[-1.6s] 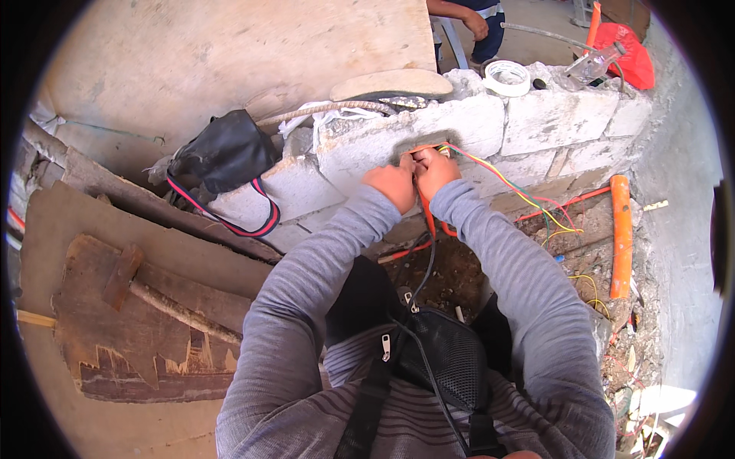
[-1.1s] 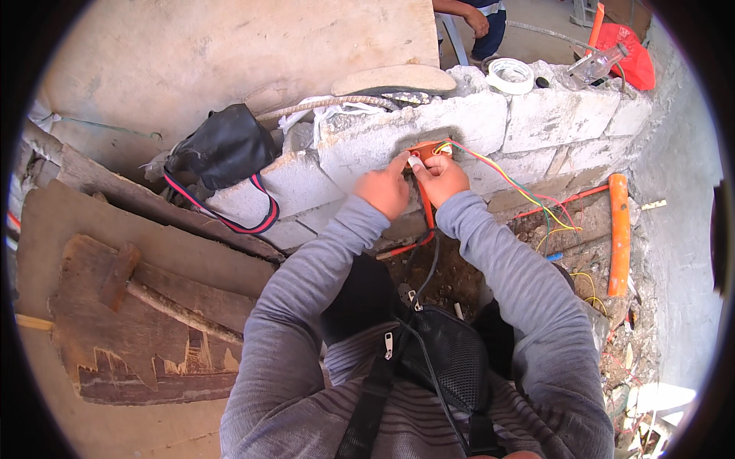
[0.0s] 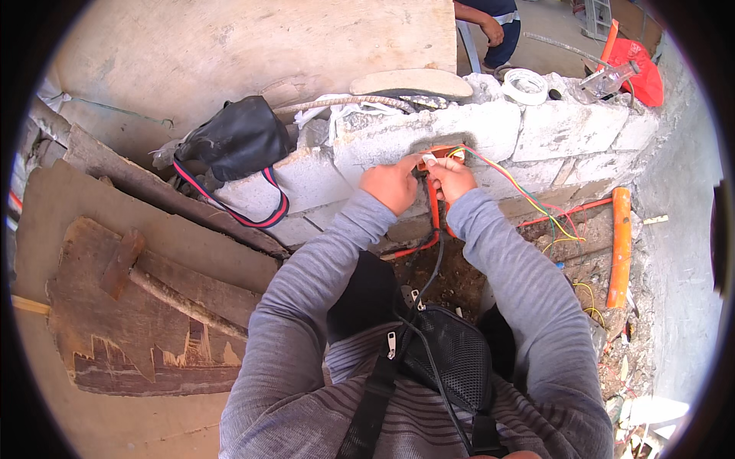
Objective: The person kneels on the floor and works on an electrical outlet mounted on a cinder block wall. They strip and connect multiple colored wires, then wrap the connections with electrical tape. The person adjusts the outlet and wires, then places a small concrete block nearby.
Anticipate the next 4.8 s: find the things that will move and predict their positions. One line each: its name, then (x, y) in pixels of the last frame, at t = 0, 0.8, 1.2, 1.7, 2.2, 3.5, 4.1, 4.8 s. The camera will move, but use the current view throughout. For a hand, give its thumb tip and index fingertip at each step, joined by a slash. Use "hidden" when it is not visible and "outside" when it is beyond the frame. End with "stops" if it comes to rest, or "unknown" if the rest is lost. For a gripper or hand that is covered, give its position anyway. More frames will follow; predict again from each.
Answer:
left hand: (408, 176)/(417, 158) (417, 182)/(420, 159) (418, 174)/(417, 162) (410, 180)/(420, 159) (407, 198)/(410, 182) (404, 203)/(407, 190) (404, 203)/(409, 195) (408, 204)/(412, 198)

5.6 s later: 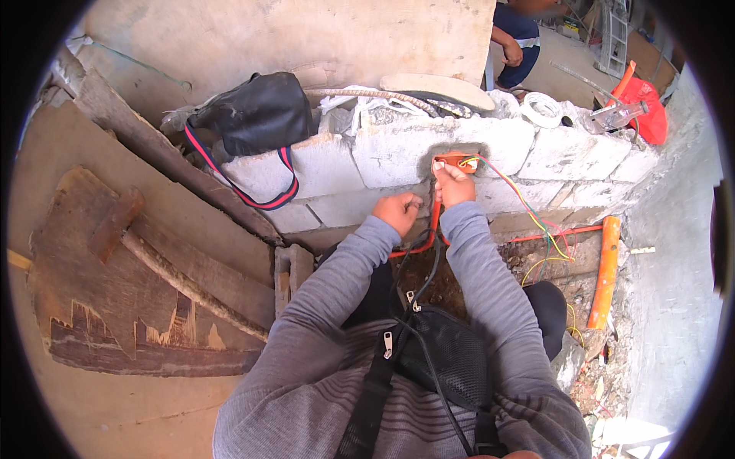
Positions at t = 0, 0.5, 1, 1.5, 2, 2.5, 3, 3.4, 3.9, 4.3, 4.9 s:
bundle of red, yellow and green wires: (524, 202) (524, 202) (524, 202) (524, 202) (524, 202) (524, 202) (524, 202) (524, 202) (524, 202) (524, 202) (512, 178)
small piece of masking tape: hidden hidden hidden (471, 163) (473, 166) (474, 166) (474, 166) (474, 168) (473, 166) (468, 169) (497, 205)
left hand: (417, 204)/(419, 200) (411, 202)/(412, 198) (428, 193)/(430, 178) (456, 184)/(455, 176) (469, 181)/(468, 171) (467, 185)/(471, 174) (469, 183)/(471, 176) (467, 182)/(471, 176) (464, 177)/(470, 177) (471, 168)/(474, 180) (492, 209)/(487, 215)
right hand: (437, 162)/(434, 167) (440, 165)/(437, 166) (458, 180)/(460, 177) (473, 201)/(476, 195) (475, 171)/(473, 171) (473, 179)/(471, 180) (477, 171)/(475, 174) (476, 171)/(471, 178) (479, 168)/(481, 177) (473, 172)/(472, 180) (494, 183)/(500, 177)

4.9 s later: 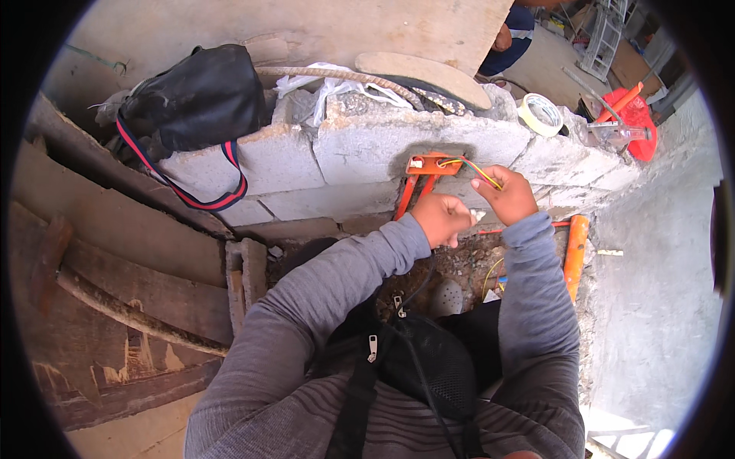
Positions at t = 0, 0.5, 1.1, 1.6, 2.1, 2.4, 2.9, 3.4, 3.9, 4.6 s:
roll of masking tape: (540, 115) (540, 115) (540, 115) (540, 115) (537, 111) (554, 113) (489, 180) (490, 197) (515, 209) (514, 197)
bundle of red, yellow and green wires: (494, 182) (492, 180) (505, 201) stops
small piece of masking tape: (478, 215) (471, 216) (461, 233) (453, 244) hidden hidden hidden hidden hidden hidden
small piece of masking tape: hidden hidden hidden hidden hidden hidden hidden hidden (473, 196) (462, 214)
left hand: (470, 217)/(464, 222) (461, 210)/(466, 214) (442, 197)/(449, 199) (452, 241)/(458, 238) (463, 283)/(451, 272) (474, 251)/(465, 242) (467, 195)/(460, 163) (454, 184)/(449, 182) (457, 186)/(451, 184) (468, 224)/(468, 208)
right hand: (473, 186)/(479, 178) (474, 214)/(474, 209) (453, 263)/(451, 259) (466, 241)/(470, 239) (544, 128)/(544, 116) (544, 134)/(545, 126) (487, 210)/(491, 200) (478, 214)/(491, 198) (490, 206)/(492, 198) (486, 218)/(492, 227)

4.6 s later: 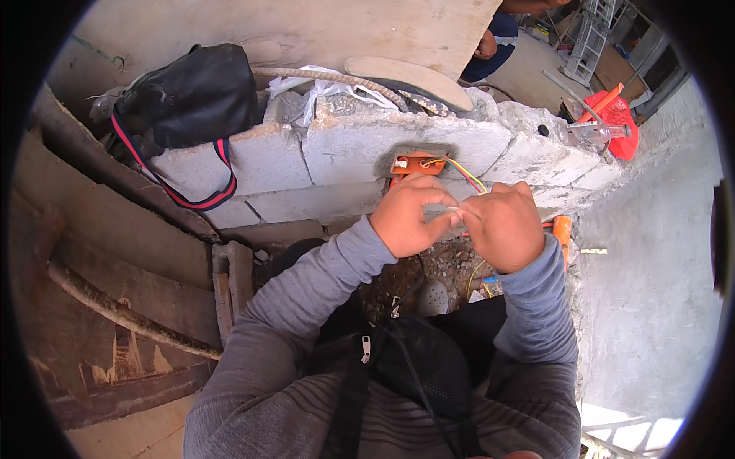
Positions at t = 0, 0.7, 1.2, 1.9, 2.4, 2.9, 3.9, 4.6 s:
roll of masking tape: (495, 190) (493, 178) (525, 106) (524, 114) stops
bundle of red, yellow and green wires: (473, 180) (473, 180) (473, 180) (483, 187) (419, 251) (420, 236) (405, 242) (405, 173)
small piece of masking tape: (446, 209) (431, 198) (440, 189) (427, 178) (443, 174) (437, 171) (454, 207) (431, 171)
left hand: (452, 218)/(451, 204) (433, 187)/(442, 189) (439, 193)/(445, 184) (429, 184)/(431, 170) (442, 187)/(446, 169) (434, 189)/(442, 164) (411, 191)/(423, 172) (418, 195)/(433, 168)
right hand: (469, 212)/(475, 221) (474, 204)/(474, 192) (516, 117)/(518, 100) (464, 182)/(470, 177) (401, 203)/(402, 199) (447, 177)/(443, 170) (455, 207)/(453, 211) (435, 176)/(450, 160)

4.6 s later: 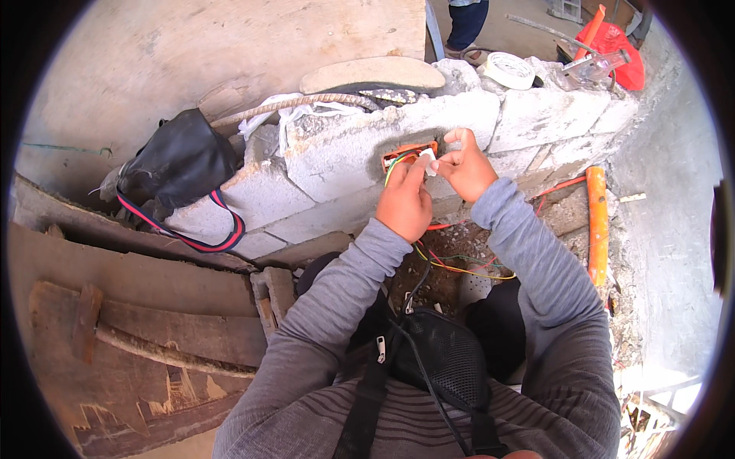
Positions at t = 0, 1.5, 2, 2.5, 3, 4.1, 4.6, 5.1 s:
left hand: (420, 189)/(427, 157) (422, 184)/(425, 146) (426, 179)/(424, 147) (423, 180)/(418, 159) (424, 187)/(418, 164) (437, 157)/(430, 154) stops
right hand: (435, 163)/(448, 143) (432, 160)/(440, 152) (430, 157)/(440, 157) (432, 157)/(443, 155) (430, 161)/(441, 161) (456, 164)/(469, 170) (454, 161)/(455, 158) (456, 156)/(451, 149)

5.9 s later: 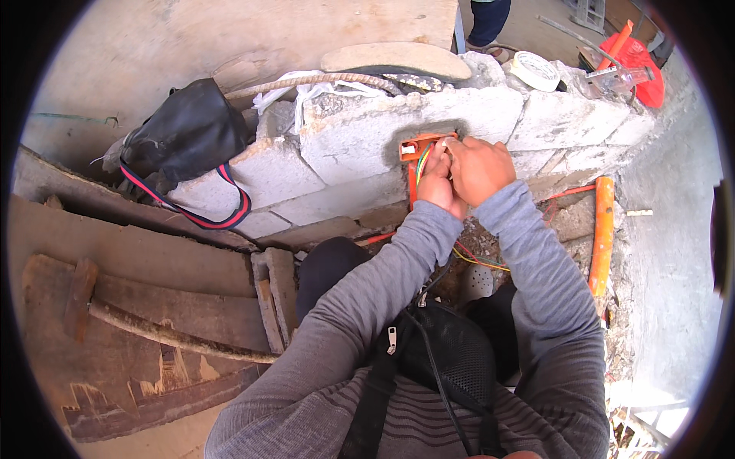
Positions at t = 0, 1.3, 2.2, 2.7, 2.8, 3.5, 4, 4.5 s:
bundle of red, yellow and green wires: (420, 169) (487, 158) (500, 161) (503, 171) stops
left hand: (443, 154)/(445, 137) (410, 219)/(410, 212) (391, 165)/(391, 164) (392, 159)/(391, 153) (391, 158)/(390, 155) (397, 178)/(393, 168) (400, 186)/(395, 174) (403, 175)/(395, 169)
right hand: (459, 158)/(451, 141) (481, 167)/(494, 177) (461, 164)/(461, 163) (451, 152)/(450, 145) (454, 152)/(452, 146) (462, 174)/(469, 162) (464, 169)/(460, 155) (467, 170)/(465, 163)

